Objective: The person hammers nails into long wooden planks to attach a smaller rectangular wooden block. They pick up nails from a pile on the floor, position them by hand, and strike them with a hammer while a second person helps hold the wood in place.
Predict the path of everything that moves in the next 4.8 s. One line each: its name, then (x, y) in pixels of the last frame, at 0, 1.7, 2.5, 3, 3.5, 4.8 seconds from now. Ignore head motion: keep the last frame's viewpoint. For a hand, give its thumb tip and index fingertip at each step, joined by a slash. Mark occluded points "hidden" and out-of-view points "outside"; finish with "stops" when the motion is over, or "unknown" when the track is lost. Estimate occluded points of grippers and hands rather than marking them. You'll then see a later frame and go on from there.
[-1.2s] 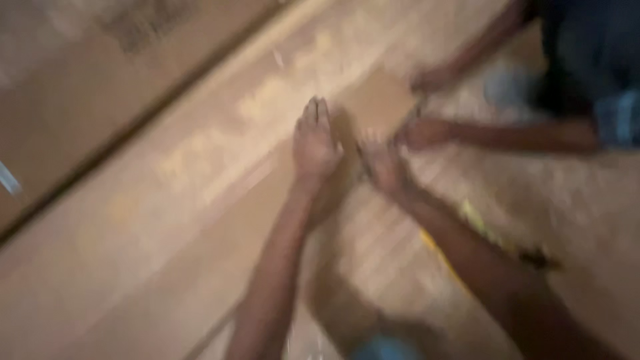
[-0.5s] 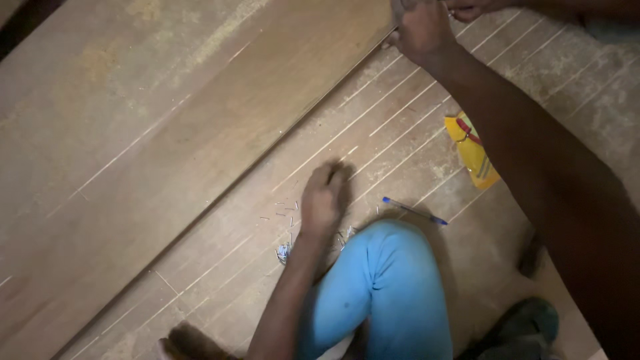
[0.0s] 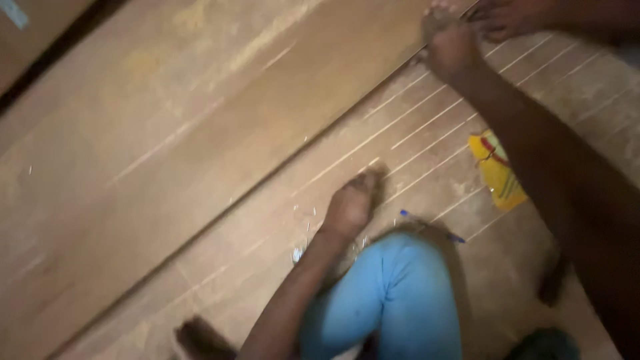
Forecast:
wooden-handled hammer: (553, 280) (553, 280) (553, 280) (553, 280) (553, 280) (434, 96)
small steel nail: hidden hidden (370, 99) (383, 66) stops
left hand: (374, 189)/(377, 175) (304, 233)/(300, 222) (365, 99)/(368, 101) (379, 63)/(391, 53) (385, 62)/(391, 49) (384, 74)/(385, 42)
right hand: (419, 57)/(426, 15) (412, 49)/(420, 45) (424, 49)/outside (422, 48)/outside (510, 202)/(525, 186) (429, 141)/(435, 96)

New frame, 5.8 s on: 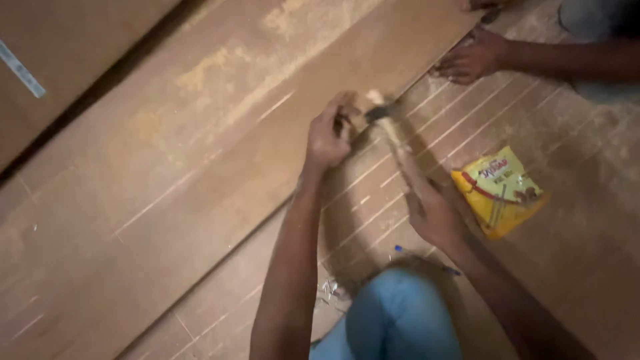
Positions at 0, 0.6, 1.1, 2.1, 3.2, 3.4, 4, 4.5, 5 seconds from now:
wooden-handled hammer: (402, 155) (440, 177) (440, 164) stops
long plywood plank: (210, 208) (210, 208) (248, 147) (263, 132) (263, 128) (260, 132) (257, 139) (242, 159) (242, 159)
left hand: (348, 118)/(343, 87) (321, 106)/(322, 77) outside (389, 3)/outside outside (400, 1)/outside outside (396, 8)/outside (431, 55)/(408, 33)
right hand: (411, 194)/(410, 150) (431, 187)/(447, 161) (391, 88)/(434, 37) (394, 72)/(434, 28) (411, 59)/(416, 12) (411, 56)/(414, 20) (416, 56)/(416, 14) (420, 56)/(418, 24) (423, 52)/(421, 28)

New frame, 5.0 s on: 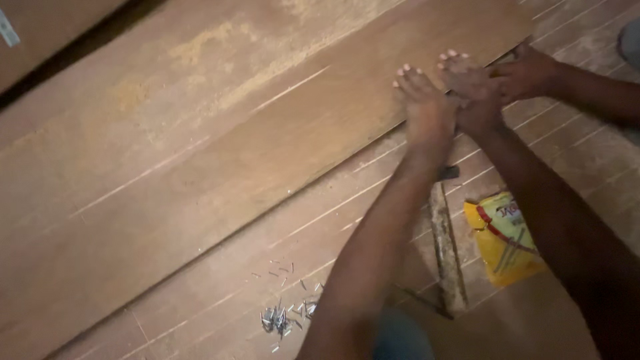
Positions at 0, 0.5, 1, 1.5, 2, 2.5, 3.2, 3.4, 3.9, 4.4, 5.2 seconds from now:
wooden-handled hammer: (444, 232) (444, 232) (444, 232) (446, 226) (442, 223) (462, 229) (410, 197) (401, 178) (415, 170) (387, 188) (435, 228)
long plywood plank: (205, 198) (205, 198) (205, 198) (205, 198) (191, 214) (197, 214) (184, 218) stops
left hand: (445, 97)/(423, 69) (449, 84)/(430, 67) (451, 83)/(437, 70) (446, 105)/(431, 83) (310, 104)/(297, 98) (309, 106)/(298, 93) (310, 114)/(301, 98) (310, 115)/(300, 100) (309, 111)/(302, 98) (312, 109)/(304, 97) (313, 107)/(302, 86)
right hand: (437, 92)/(439, 67) (456, 81)/(450, 60) (463, 81)/(459, 68) (431, 235)/(453, 218) (431, 239)/(448, 223) (454, 222)/(451, 226) (413, 222)/(423, 168) (411, 211)/(405, 162) (424, 204)/(430, 158) (412, 210)/(414, 170) (435, 255)/(450, 212)

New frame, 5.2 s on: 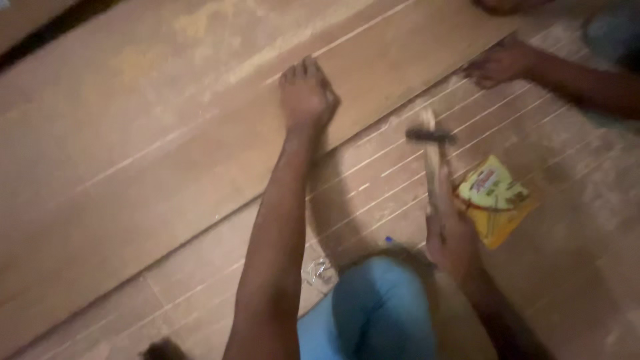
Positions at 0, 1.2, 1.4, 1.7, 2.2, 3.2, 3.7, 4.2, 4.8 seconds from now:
wooden-handled hammer: (436, 180) (208, 236) (34, 307) outside outside (356, 235) (408, 223) (411, 222) (410, 215)
left hand: (320, 76)/(310, 54) (228, 233)/(239, 230) (114, 312)/(122, 309) outside outside/(142, 346) (232, 149)/(237, 137) (398, 111)/(382, 20) (377, 95)/(358, 16) (370, 107)/(352, 56)
right hand: (432, 210)/(448, 170) (502, 292)/(510, 276) (501, 321)/(521, 299) (496, 320)/(515, 295) (480, 328)/(495, 310) (306, 256)/(305, 253) (400, 206)/(398, 210) (415, 192)/(410, 197) (409, 186)/(408, 190)

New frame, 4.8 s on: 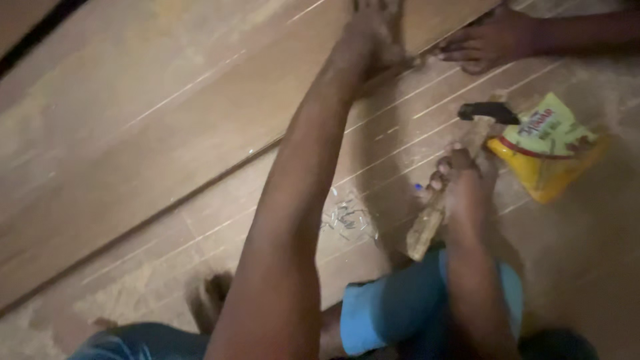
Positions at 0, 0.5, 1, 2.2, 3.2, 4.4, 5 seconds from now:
wooden-handled hammer: (455, 175) (458, 177) (453, 179) (447, 182) (442, 100) (431, 99) (511, 124)
left hand: (415, 54)/outside (361, 182)/(360, 169) (372, 176)/(371, 160) (399, 55)/(401, 48) (399, 61)/(403, 38) (397, 66)/(397, 30) (371, 31)/(369, 2)
right hand: (456, 142)/(455, 148) (462, 147)/(460, 153) (453, 149)/(454, 152) (443, 157)/(445, 150) (435, 143)/(456, 95) (434, 139)/(445, 85) (501, 166)/(522, 117)

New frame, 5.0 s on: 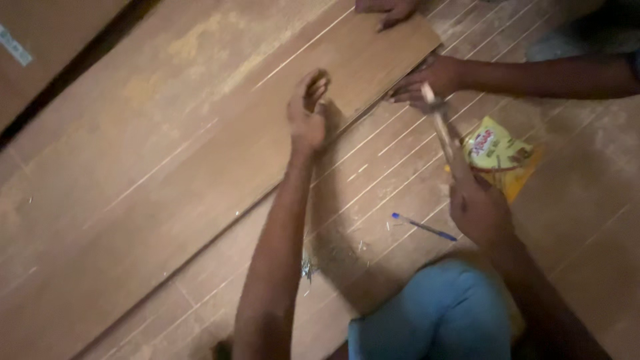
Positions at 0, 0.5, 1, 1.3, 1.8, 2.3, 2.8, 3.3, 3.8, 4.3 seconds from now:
wooden-handled hammer: (452, 152) (447, 186) (449, 184) (449, 184) (449, 184) (449, 184) (449, 184) (449, 184) (449, 190) (438, 133)
left hand: (324, 92)/(318, 70) (331, 45)/(326, 43) (332, 44)/(330, 44) (333, 45)/(329, 36) (334, 44)/(330, 42) (334, 41)/(330, 38) (338, 43)/(331, 34) (338, 43)/(327, 29) (340, 51)/(334, 43) (331, 50)/(323, 31)
right hand: (453, 187)/(458, 146) (439, 181)/(443, 164) (363, 112)/(375, 107) (386, 95)/(396, 49) (380, 100)/(376, 59) (383, 94)/(383, 60) (383, 93)/(383, 62) (429, 144)/(433, 130) (460, 223)/(468, 200) (448, 183)/(451, 168)

